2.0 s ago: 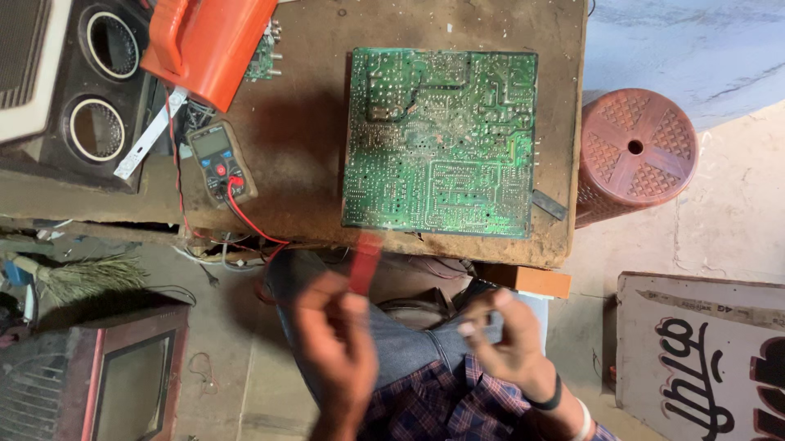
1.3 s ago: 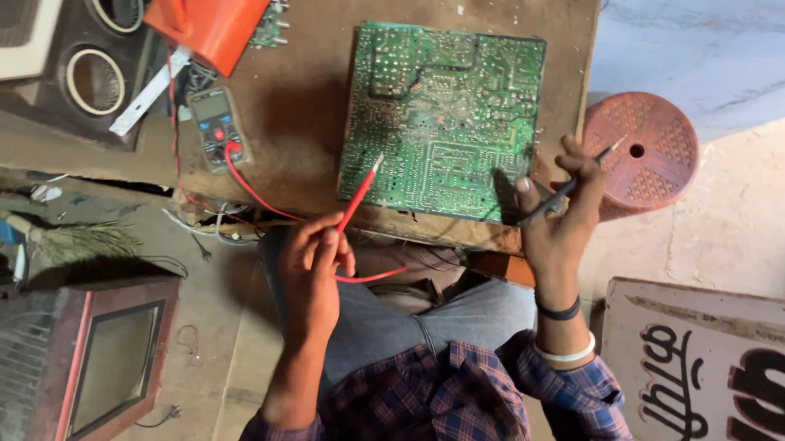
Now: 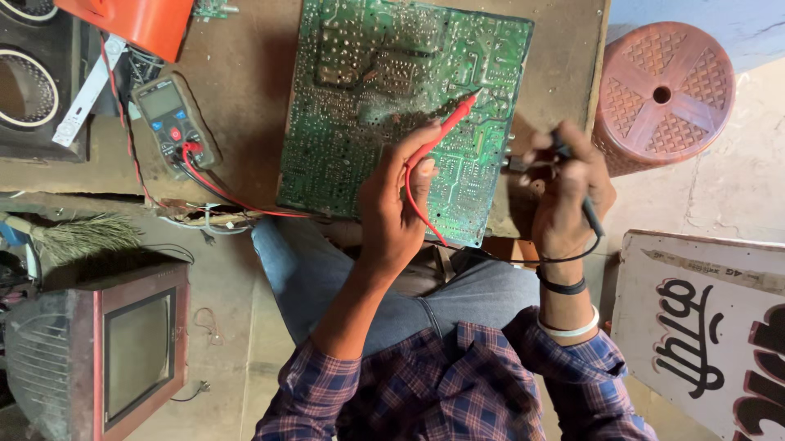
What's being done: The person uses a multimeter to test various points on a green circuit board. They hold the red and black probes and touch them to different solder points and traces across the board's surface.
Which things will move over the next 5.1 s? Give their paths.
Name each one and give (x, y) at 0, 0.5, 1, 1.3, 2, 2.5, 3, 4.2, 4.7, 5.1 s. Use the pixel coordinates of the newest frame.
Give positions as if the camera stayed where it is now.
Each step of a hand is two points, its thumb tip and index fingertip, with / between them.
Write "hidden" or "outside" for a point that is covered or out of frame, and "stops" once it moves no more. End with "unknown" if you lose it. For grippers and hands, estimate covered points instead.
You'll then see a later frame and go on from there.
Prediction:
red multimeter probe: (445, 125) (431, 149) (417, 171) (417, 172) hidden hidden (393, 142) stops
black multimeter probe: (579, 190) (549, 193) (569, 210) (569, 208) (565, 204) (571, 202) stops
left hand: (428, 161)/(431, 131) (426, 163)/(417, 151) (439, 166)/(441, 148) (439, 167)/(445, 152) (447, 332)/(451, 316) (446, 297)/(440, 263) (442, 135)/(429, 108) stops
right hand: (573, 169)/(564, 135) (521, 170)/(524, 159) (523, 179)/(515, 167) (525, 180)/(516, 169) stops

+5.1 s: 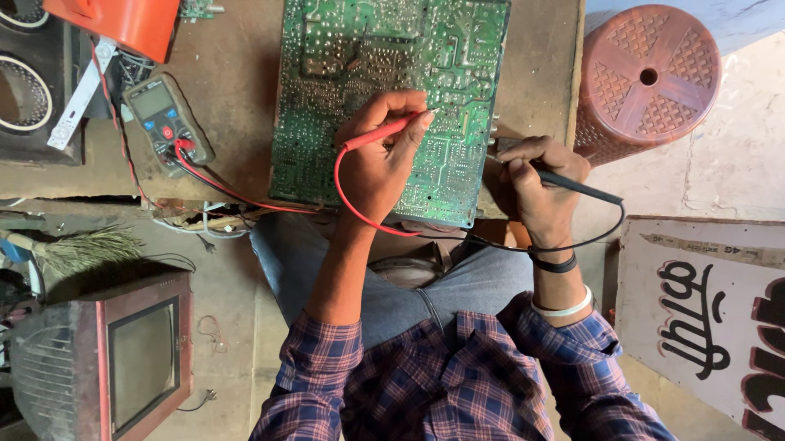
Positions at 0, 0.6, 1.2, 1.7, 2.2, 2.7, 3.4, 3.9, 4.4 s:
black multimeter probe: (569, 184) (554, 196) (550, 203) (550, 206) (547, 207) (557, 199) (573, 177) (581, 175) (544, 175)
right hand: (517, 164)/(506, 159) (496, 181)/(498, 164) (496, 174)/(501, 162) (497, 175)/(497, 165) (496, 174)/(497, 162) (499, 160)/(501, 159) (532, 141)/(544, 137) (578, 128)/(559, 119) (513, 163)/(530, 141)

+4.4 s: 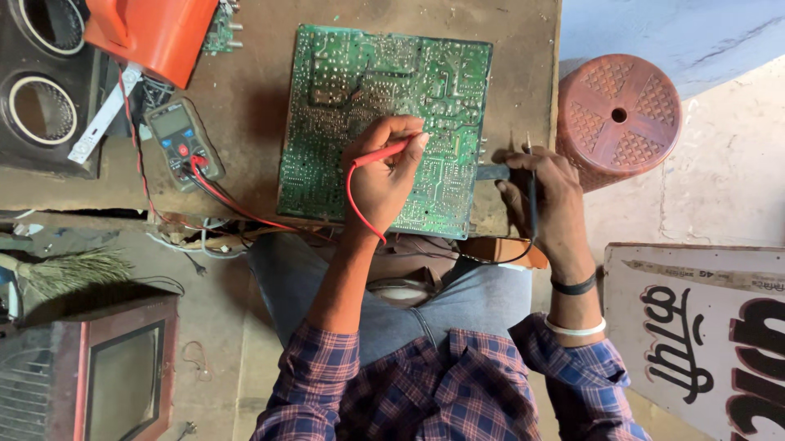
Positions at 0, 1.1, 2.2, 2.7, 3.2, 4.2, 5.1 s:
red multimeter probe: (385, 152) (375, 180) (391, 176) (404, 175) (405, 156) (405, 150) (405, 147)
black multimeter probe: (532, 194) (456, 178) (576, 137) (522, 159) (555, 145) (526, 132) (533, 123)
small dark rectangular block: (495, 173) (429, 117) (423, 123) (447, 134) (513, 97) (540, 76) (540, 76)
left hand: (425, 138)/(417, 125) (418, 143)/(412, 124) (435, 144)/(428, 114) (441, 156)/(439, 121) (433, 147)/(422, 98) (432, 136)/(433, 118) (429, 135)/(429, 116)
right hand: (504, 184)/(518, 164) (430, 164)/(436, 142) (603, 121)/(572, 85) (486, 139)/(494, 110) (539, 99)/(545, 90) (496, 97)/(496, 87) (501, 93)/(500, 82)

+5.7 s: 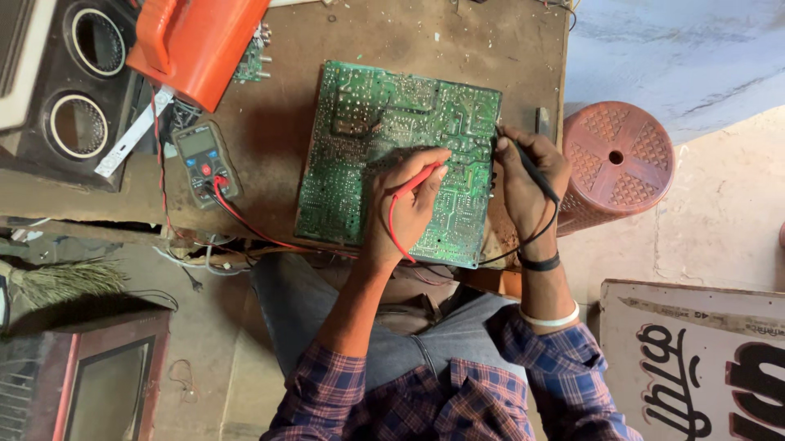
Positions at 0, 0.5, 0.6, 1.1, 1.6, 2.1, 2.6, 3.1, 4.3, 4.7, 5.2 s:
black multimeter probe: (534, 172) (534, 162) (541, 184) (562, 185) (543, 184) (546, 181) (553, 184) (556, 181) (541, 199) (541, 202) (537, 207)
right hand: (504, 138)/(505, 131) (506, 143)/(504, 139) (519, 137)/(518, 130) (529, 147)/(526, 137) (507, 155)/(506, 148) (506, 158)/(502, 152) (506, 160)/(499, 154) (510, 164)/(502, 160) (504, 175)/(499, 166) stops

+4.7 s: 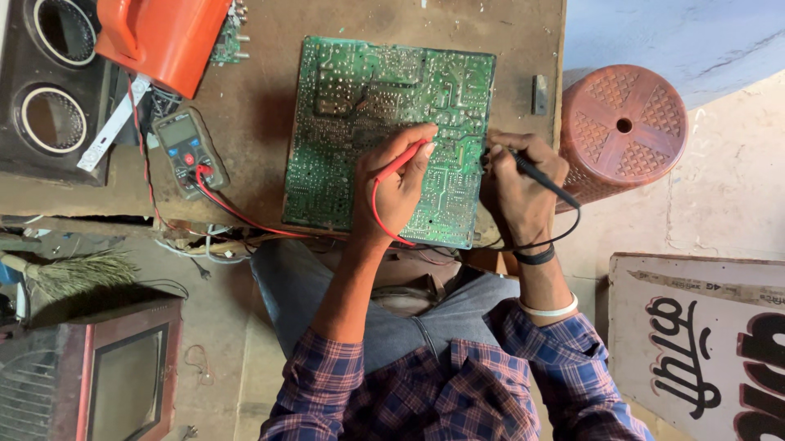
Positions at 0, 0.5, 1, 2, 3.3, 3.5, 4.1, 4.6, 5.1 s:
black multimeter probe: (540, 178) (535, 183) (537, 179) (524, 183) (529, 179) (527, 179) (527, 180) (539, 177) (535, 175)

